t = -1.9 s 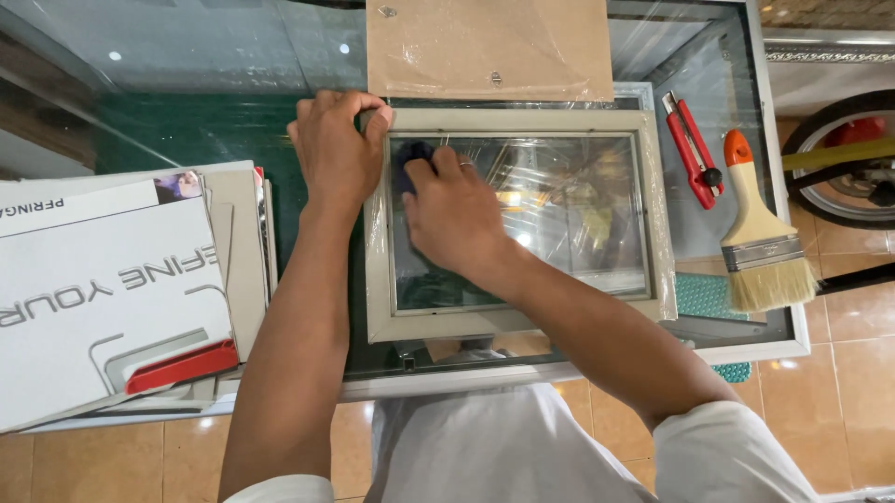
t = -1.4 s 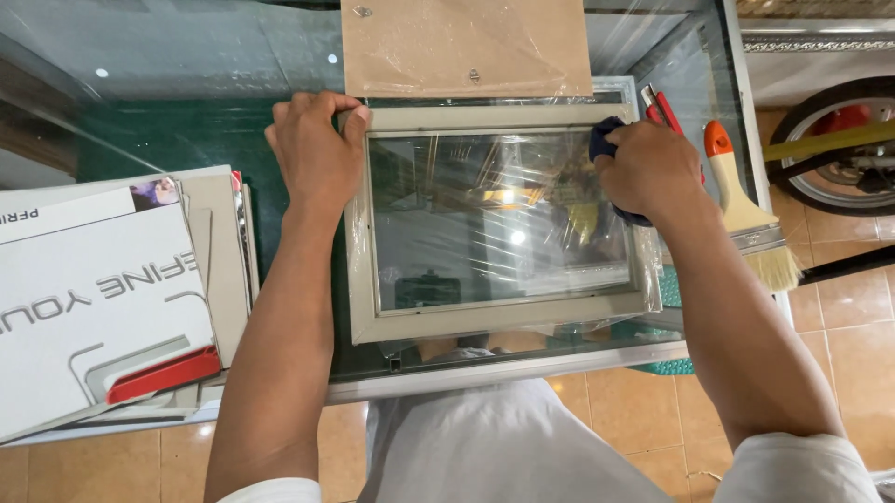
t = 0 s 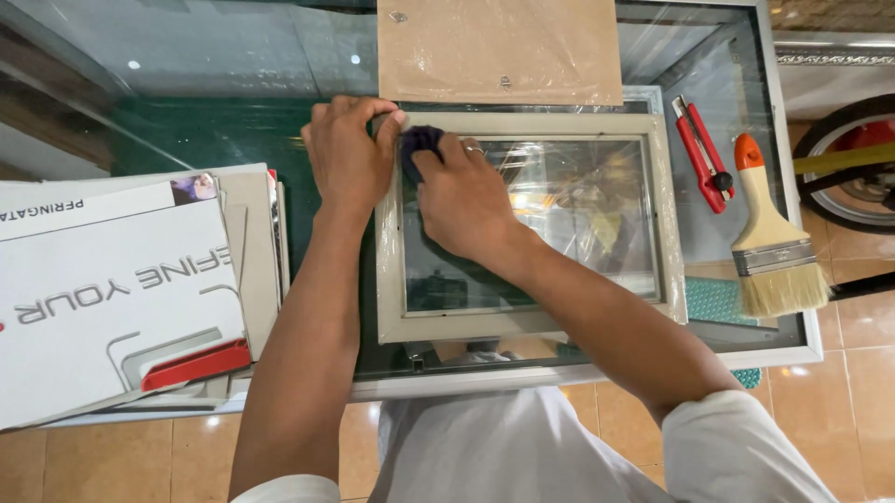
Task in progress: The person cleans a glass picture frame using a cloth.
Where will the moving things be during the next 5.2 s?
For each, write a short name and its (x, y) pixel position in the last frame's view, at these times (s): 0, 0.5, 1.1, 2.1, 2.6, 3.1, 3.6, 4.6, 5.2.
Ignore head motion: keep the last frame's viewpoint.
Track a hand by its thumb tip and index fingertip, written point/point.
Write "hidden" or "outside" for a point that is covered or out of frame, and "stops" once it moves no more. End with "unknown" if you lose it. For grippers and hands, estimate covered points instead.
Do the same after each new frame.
dark navy cloth: (421, 148) (415, 279) (430, 247) (523, 140) (568, 175) (539, 250) (472, 146) (614, 178) (623, 205)
left hand: (400, 116)/(392, 110) (400, 115)/(392, 112) (397, 113)/(388, 109) (416, 120)/(389, 112) stops
right hand: (432, 192)/(432, 161) (437, 313)/(414, 293) (454, 286)/(429, 258) (535, 179)/(528, 151) (580, 201)/(573, 176) (556, 279)/(543, 245) (473, 178)/(482, 157) (612, 199)/(618, 167) (623, 220)/(636, 194)

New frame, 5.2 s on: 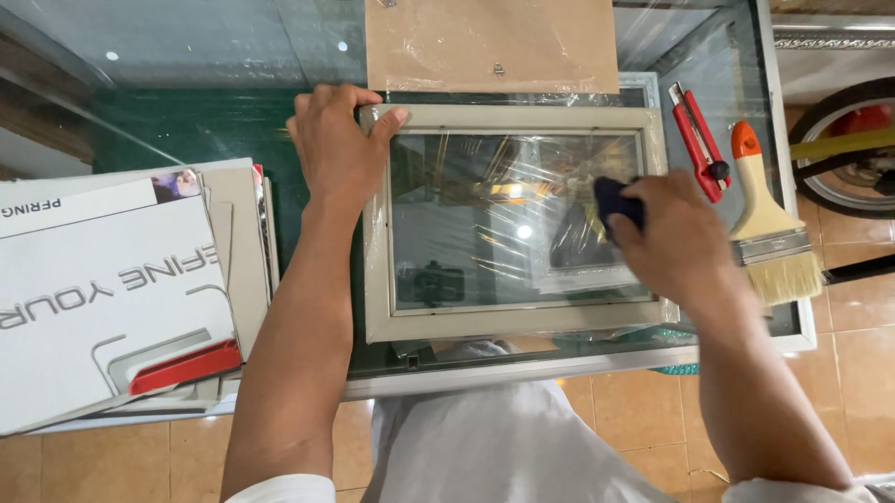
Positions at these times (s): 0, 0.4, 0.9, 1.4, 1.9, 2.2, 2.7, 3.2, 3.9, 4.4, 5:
dark navy cloth: (617, 205) (399, 209) (636, 203) (433, 243) (567, 235) (414, 130) (474, 270) (507, 268) (621, 189) (435, 159) (413, 139)
right hand: (616, 220)/(629, 194) (409, 239)/(412, 198) (624, 216)/(647, 189) (442, 280)/(432, 244) (561, 247)/(563, 212) (426, 161)/(413, 130) (494, 296)/(467, 275) (524, 294)/(503, 279) (611, 205)/(633, 181) (427, 194)/(430, 161) (414, 174)/(404, 149)

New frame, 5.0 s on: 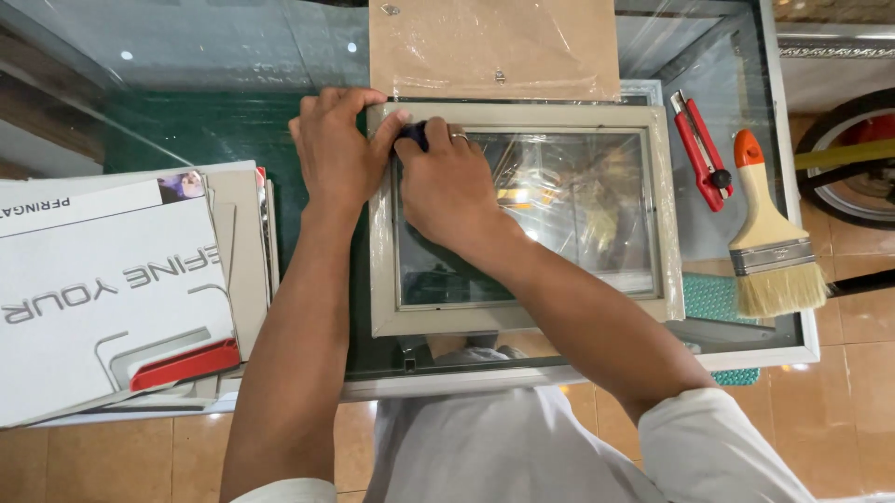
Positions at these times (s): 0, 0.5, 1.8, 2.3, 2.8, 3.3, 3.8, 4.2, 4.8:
dark navy cloth: (415, 140) (647, 165) (403, 262) (579, 171) (605, 153) (402, 138) (429, 164) (560, 151) (641, 266)
right hand: (416, 175)/(406, 149) (645, 156)/(635, 136) (408, 285)/(395, 261) (560, 201)/(577, 160) (602, 167)/(621, 130) (408, 175)/(401, 136) (442, 203)/(420, 163) (578, 179)/(552, 152) (661, 292)/(643, 274)

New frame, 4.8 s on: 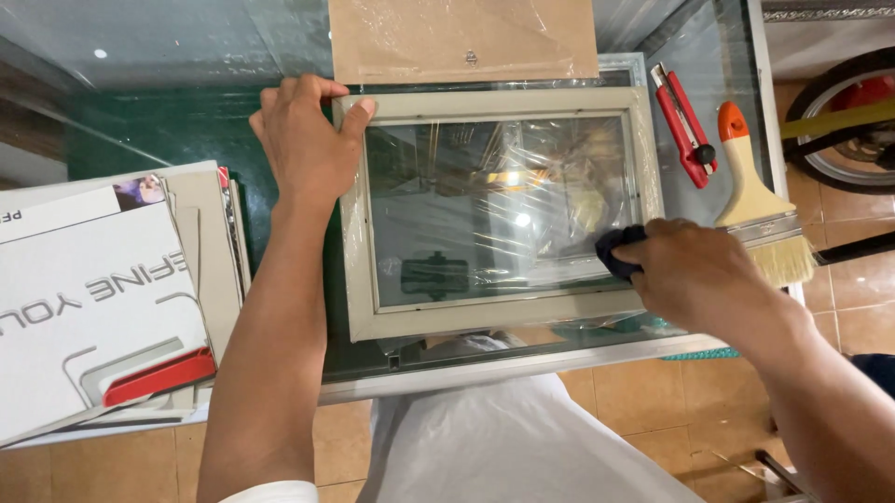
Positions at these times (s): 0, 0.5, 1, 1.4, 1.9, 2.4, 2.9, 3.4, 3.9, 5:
dark navy cloth: (622, 251) (416, 246) (503, 158) (540, 166) (386, 140) (418, 271) (506, 205) (541, 262) (454, 177) (505, 156)
left hand: (369, 105)/(341, 98) (369, 106)/(341, 97) (371, 106)/(343, 96) (373, 107)/(344, 97) (351, 95)/(345, 98) (338, 88)/(326, 78) (485, 211)/(483, 140) (519, 323)/(533, 230) (448, 170)/(442, 135) (540, 147)/(530, 138)
right hand: (643, 277)/(624, 259) (437, 275)/(425, 245) (495, 192)/(510, 153) (542, 182)/(551, 137) (399, 172)/(387, 127) (442, 311)/(404, 280) (503, 215)/(517, 157) (594, 246)/(562, 217) (621, 125)/(632, 78) (628, 125)/(631, 97)

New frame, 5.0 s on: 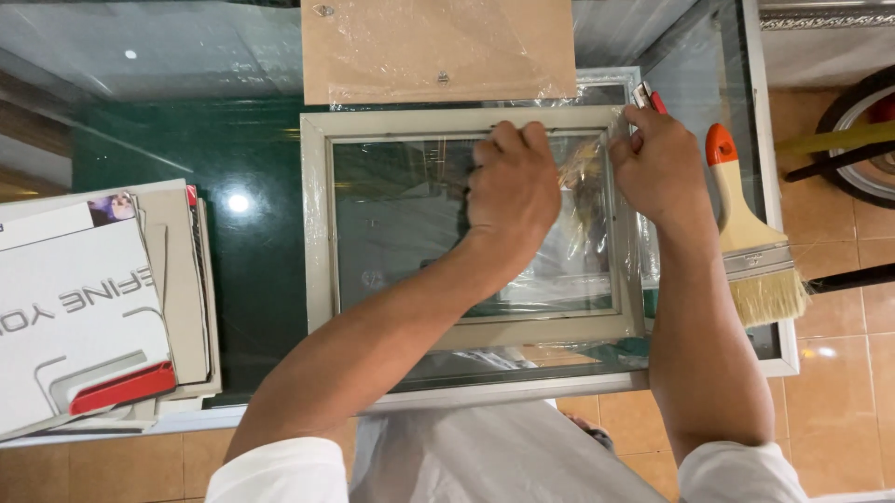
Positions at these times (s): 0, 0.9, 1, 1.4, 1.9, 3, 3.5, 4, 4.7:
dark navy cloth: (488, 175) (612, 238) (620, 265) (507, 295) (404, 212) (554, 186) (518, 172) (353, 166) (406, 154)
left hand: (526, 165)/(514, 157) (589, 271)/(610, 248) (586, 289)/(614, 274) (477, 314)/(518, 304) (426, 234)/(403, 185) (324, 132)/(315, 114) (324, 134)/(314, 119) (311, 130)/(315, 117) (350, 137)/(318, 117)
right hand: (620, 144)/(626, 115) (620, 146)/(629, 112) (618, 146)/(629, 112) (617, 148)/(627, 113) (522, 222)/(537, 157) (546, 198)/(581, 173) (503, 174)/(522, 143) (363, 182)/(360, 141) (423, 177)/(399, 135)

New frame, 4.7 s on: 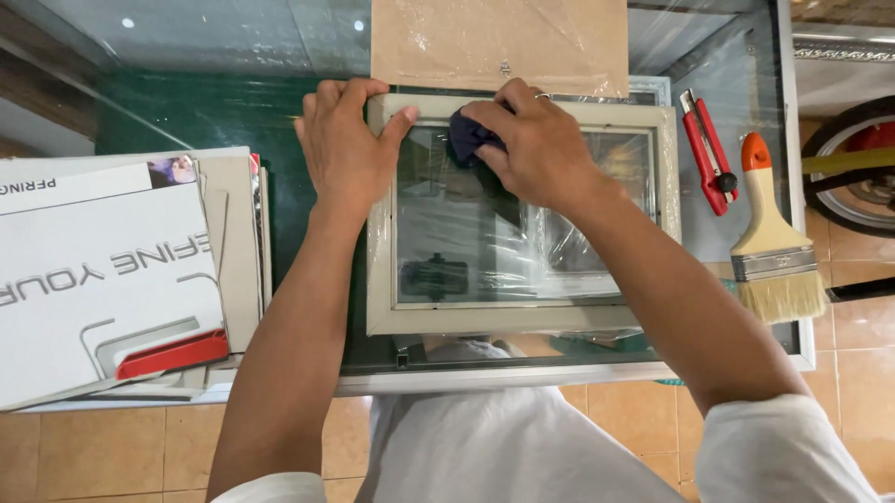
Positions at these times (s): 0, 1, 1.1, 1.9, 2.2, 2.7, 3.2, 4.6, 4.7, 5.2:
dark navy cloth: (473, 136) (530, 282) (549, 213) (614, 169) (618, 280) (432, 242) (595, 181) (434, 231) (430, 160) (661, 158)
left hand: (413, 116)/(383, 93) (417, 116)/(388, 95) (418, 115)/(389, 94) (422, 113)/(391, 92) (419, 112)/(388, 89) (418, 112)/(387, 88) (419, 113)/(388, 89) (402, 101)/(383, 89) (403, 105)/(382, 90) (410, 109)/(382, 91)
right hand: (485, 160)/(470, 116) (547, 299)/(520, 259) (567, 232)/(550, 192) (626, 188)/(612, 149) (629, 302)/(610, 262) (438, 258)/(459, 230) (588, 195)/(620, 172) (448, 251)/(425, 209) (435, 182)/(425, 141) (658, 163)/(670, 137)

